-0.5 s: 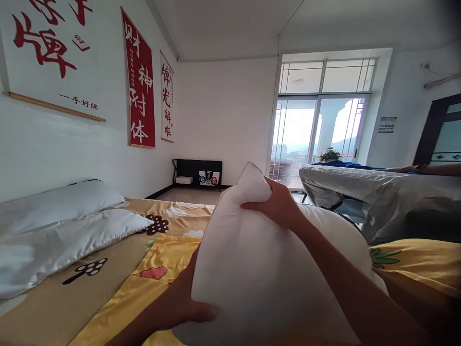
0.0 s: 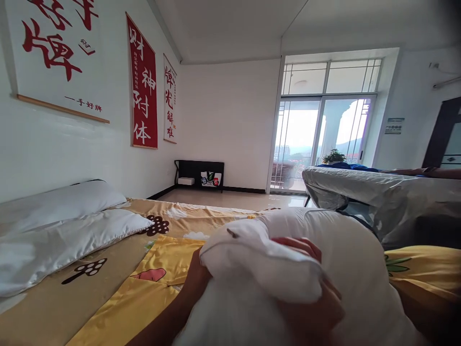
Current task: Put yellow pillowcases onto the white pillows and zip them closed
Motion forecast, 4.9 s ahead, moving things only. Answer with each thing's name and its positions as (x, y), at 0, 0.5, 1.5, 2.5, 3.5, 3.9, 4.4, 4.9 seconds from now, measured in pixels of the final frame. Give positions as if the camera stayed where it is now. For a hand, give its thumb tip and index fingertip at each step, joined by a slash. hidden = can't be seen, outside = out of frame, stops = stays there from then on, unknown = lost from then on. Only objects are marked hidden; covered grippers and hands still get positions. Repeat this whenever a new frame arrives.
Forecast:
yellow rabbit-print pillowcase: (158, 284) (158, 284) (158, 284) (158, 284) (158, 284) (197, 345) (185, 305) (171, 290)
white pillow: (303, 274) (316, 277) (313, 272) (307, 266) (304, 264) (297, 262) hidden hidden
right hand: (278, 262)/(270, 252) (285, 290)/(274, 279) (244, 299)/(239, 277) (246, 290)/(241, 272) (270, 303)/(272, 316) (244, 279)/(243, 291) unknown

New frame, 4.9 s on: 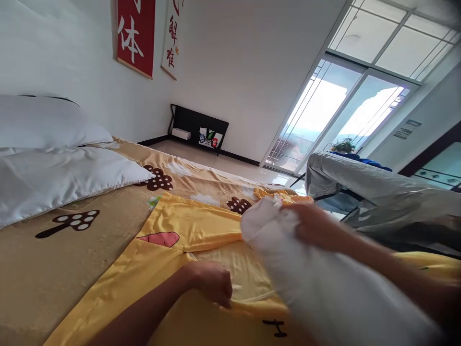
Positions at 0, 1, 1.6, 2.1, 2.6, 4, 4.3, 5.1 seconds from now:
yellow rabbit-print pillowcase: (209, 279) (191, 280) (212, 281) (217, 287) (195, 270) (283, 343) (268, 337) (226, 322)
white pillow: hidden (318, 279) (326, 285) (333, 301) (326, 308) (371, 279) (354, 303) (378, 319)
left hand: (228, 301)/(217, 301) (208, 236)/(206, 241) (227, 223)/(224, 227) (227, 226)/(223, 227) (226, 233)/(225, 230) (239, 320)/(258, 297) unknown

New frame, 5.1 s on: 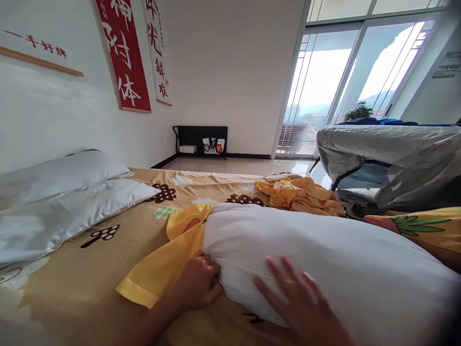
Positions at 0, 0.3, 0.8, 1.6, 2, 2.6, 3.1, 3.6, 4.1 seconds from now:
yellow rabbit-print pillowcase: (180, 274) (186, 265) (188, 269) (190, 291) (202, 285) (199, 289) (195, 295) (193, 297) (191, 300)
white pillow: (321, 269) (325, 261) (332, 263) (351, 287) (340, 283) (315, 281) (326, 291) (335, 300) (338, 303)
left hand: (216, 284)/(213, 288) (228, 302)/(223, 303) (268, 300)/(262, 294) (264, 311)/(257, 307) (228, 333)/(232, 327) (200, 311)/(196, 336) (243, 336)/outside (216, 313)/(211, 323) (223, 300)/(224, 325)
right hand: (277, 306)/(253, 280) (294, 270)/(263, 263) (280, 278)/(267, 286) (265, 290)/(262, 297) (282, 299)/(255, 297) (270, 300)/(248, 300) (259, 315)/(241, 309) (250, 331)/(224, 289) (242, 281)/(240, 288)

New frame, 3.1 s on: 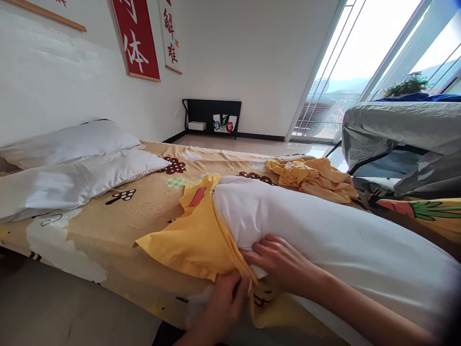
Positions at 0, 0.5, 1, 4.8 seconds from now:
yellow rabbit-print pillowcase: (205, 245) (204, 245) (202, 247) (197, 248)
white pillow: (328, 250) (337, 254) (336, 259) (286, 219)
left hand: (245, 276)/(243, 295) (224, 258)/(218, 265) (230, 249)/(230, 267) (160, 256)/(164, 240)
right hand: (260, 265)/(244, 259) (252, 273)/(231, 242) (247, 239)/(245, 244) (191, 233)/(187, 229)

